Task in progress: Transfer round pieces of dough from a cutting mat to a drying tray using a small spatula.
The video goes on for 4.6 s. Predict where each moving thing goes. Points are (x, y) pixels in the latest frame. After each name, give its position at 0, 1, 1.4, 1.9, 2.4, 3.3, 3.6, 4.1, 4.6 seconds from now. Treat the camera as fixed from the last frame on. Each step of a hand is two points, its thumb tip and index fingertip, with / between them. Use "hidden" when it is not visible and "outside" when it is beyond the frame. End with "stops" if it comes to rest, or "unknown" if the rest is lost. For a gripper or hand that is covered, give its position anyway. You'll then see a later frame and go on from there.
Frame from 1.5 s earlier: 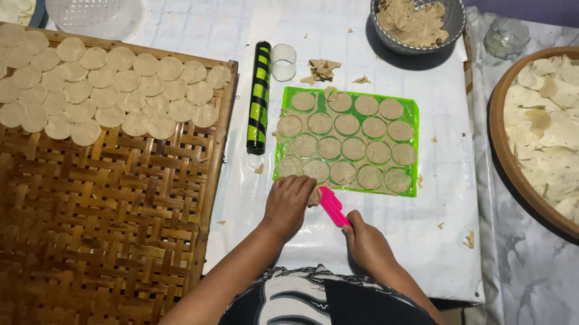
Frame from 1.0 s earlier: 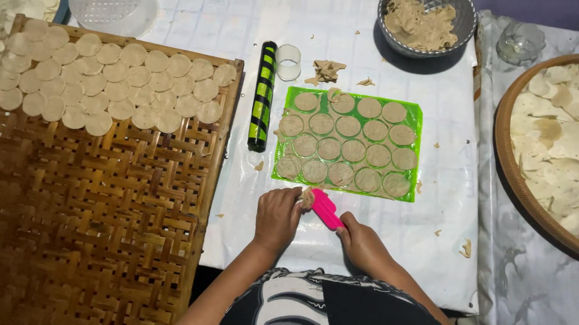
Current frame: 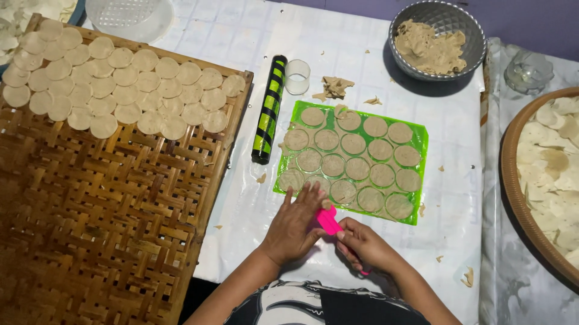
pink spatula: (340, 237) (371, 112) (402, 112) (454, 206) (447, 220) (431, 198) (402, 201) (345, 207) (324, 214)
clump of dough trimmings: (326, 205) (344, 91) stops
round dough piece: (408, 180) (408, 180) (408, 180) (408, 180) (408, 180) (412, 174) (372, 183) (305, 201) (176, 173)
left hand: (327, 231)/(322, 191) (287, 202)/(272, 174) (288, 203)/(273, 176) (287, 204)/(273, 176) (288, 206)/(274, 178) (284, 206)/(271, 178) (286, 187)/(301, 182) (298, 193)/(299, 189) (174, 166)/(175, 161)
right hand: (337, 232)/(335, 237) (377, 121)/(374, 107) (407, 128)/(402, 115) (456, 208)/(457, 196) (438, 229)/(435, 213) (430, 203)/(431, 186) (401, 206)/(399, 186) (347, 221)/(331, 202) (328, 222)/(316, 205)

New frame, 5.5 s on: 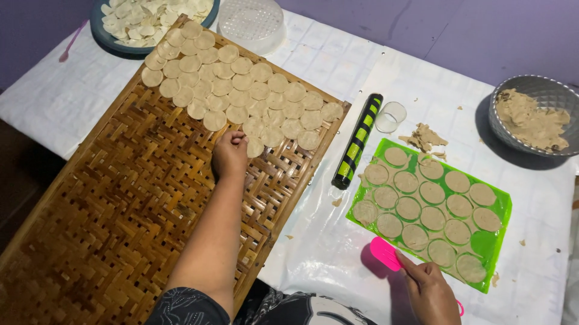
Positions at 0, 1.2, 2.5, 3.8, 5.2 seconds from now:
pink spatula: (403, 266) (506, 255) (390, 241) (384, 247) (502, 220)
round dough piece: (487, 219) (487, 219) (283, 183) (231, 129) (228, 130)
left hand: (246, 140)/(242, 136) (330, 208)/(336, 200) (293, 181)/(293, 178) (226, 130)/(222, 124) (333, 224)/(339, 210)
right hand: (405, 276)/(399, 254) (502, 260)/(500, 246) (390, 253)/(382, 232) (386, 257)/(380, 236) (497, 223)/(493, 217)

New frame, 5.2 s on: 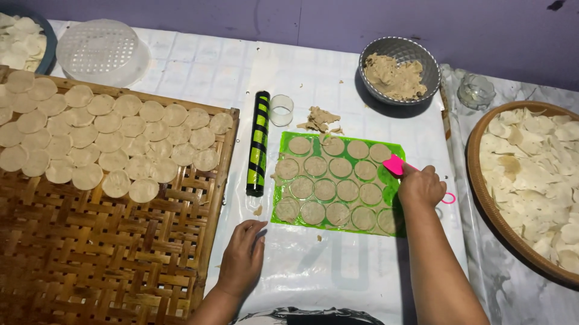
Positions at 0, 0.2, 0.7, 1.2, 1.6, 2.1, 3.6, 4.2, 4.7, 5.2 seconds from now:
pink spatula: (409, 172) (404, 172) (349, 184) (298, 225) (312, 227) (319, 228) (411, 176) (359, 134) (348, 134) (405, 166)
round dough piece: (380, 153) (382, 152) (321, 171) (257, 223) (155, 214) (97, 198) (101, 195) stops
left hand: (262, 240)/(264, 223) (261, 240)/(263, 224) (259, 212)/(271, 206) (255, 217)/(255, 214) (147, 213)/(150, 210) (88, 195)/(90, 192) (266, 237)/(269, 228) stops
right hand: (406, 176)/(402, 171) (402, 175)/(400, 167) (353, 190)/(346, 173) (302, 233)/(289, 222) (320, 234)/(305, 219) (327, 236)/(314, 222) (408, 181)/(407, 173) (362, 138)/(359, 131) (345, 128)/(348, 134) (403, 168)/(403, 163)

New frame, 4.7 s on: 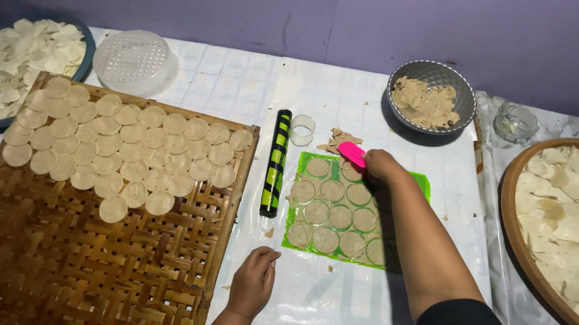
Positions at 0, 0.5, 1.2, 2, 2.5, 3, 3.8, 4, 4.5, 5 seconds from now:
pink spatula: (365, 162) (424, 205) (417, 195) (340, 229) (316, 244) (332, 251) (337, 254) (356, 252) (424, 234) (415, 220)
round dough piece: (378, 178) (378, 178) (378, 178) (304, 225) (258, 233) (219, 185) (213, 188) stops
left hand: (273, 264)/(277, 256) (273, 266)/(277, 257) (275, 265)/(280, 256) (265, 225)/(283, 223) (253, 233)/(249, 218) (208, 190)/(197, 170) (200, 201)/(181, 175) (203, 203)/(188, 183) (279, 257)/(283, 244) (278, 254)/(282, 243)
right hand: (363, 156)/(365, 161) (421, 206)/(422, 201) (413, 198)/(414, 190) (342, 237)/(334, 221) (314, 253)/(309, 240) (337, 262)/(328, 246) (340, 263)/(331, 246) (359, 261)/(351, 246) (421, 237)/(420, 230) (413, 222)/(413, 216)

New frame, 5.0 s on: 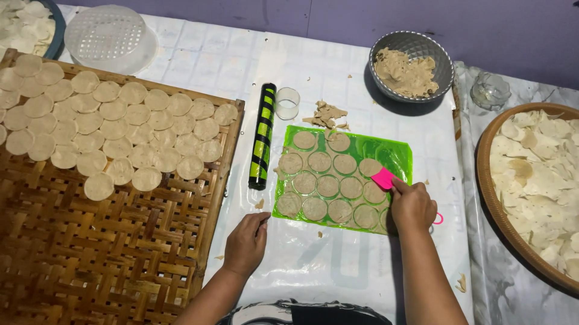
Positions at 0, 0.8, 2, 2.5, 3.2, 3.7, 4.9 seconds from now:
pink spatula: (397, 186) (308, 220) (320, 226) (426, 202) (441, 252) (434, 246) (442, 239)
round dough piece: (370, 167) (268, 220) (175, 181) (180, 184) stops
left hand: (265, 225)/(268, 214) (262, 213)/(262, 212) (161, 178)/(157, 176) (238, 213)/(243, 204) (274, 228)/(279, 221) (275, 229)/(280, 221) (270, 223)/(273, 218)
right hand: (395, 188)/(395, 182) (308, 231)/(298, 220) (322, 234)/(313, 220) (422, 205)/(424, 197) (436, 256)/(437, 246) (430, 249)/(431, 238) (433, 243)/(449, 228)

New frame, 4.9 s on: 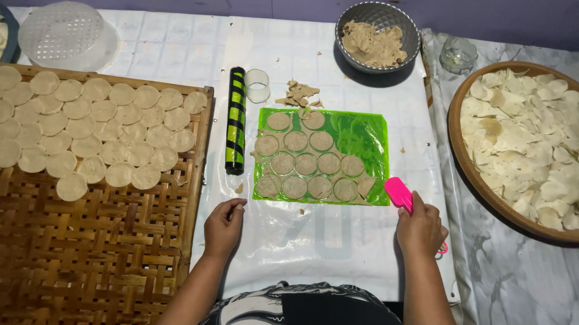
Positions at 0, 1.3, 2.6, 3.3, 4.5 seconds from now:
round dough piece: (365, 186) (371, 187) (298, 192) (178, 137) (174, 139)
left hand: (241, 207)/(244, 201) (242, 210)/(247, 204) (282, 195)/(289, 193) (171, 138)/(171, 135) (218, 166)/(215, 152)
right hand: (402, 211)/(416, 194) (380, 189)/(382, 187) (311, 194)/(311, 180) (302, 213)/(300, 204) (397, 216)/(403, 198)

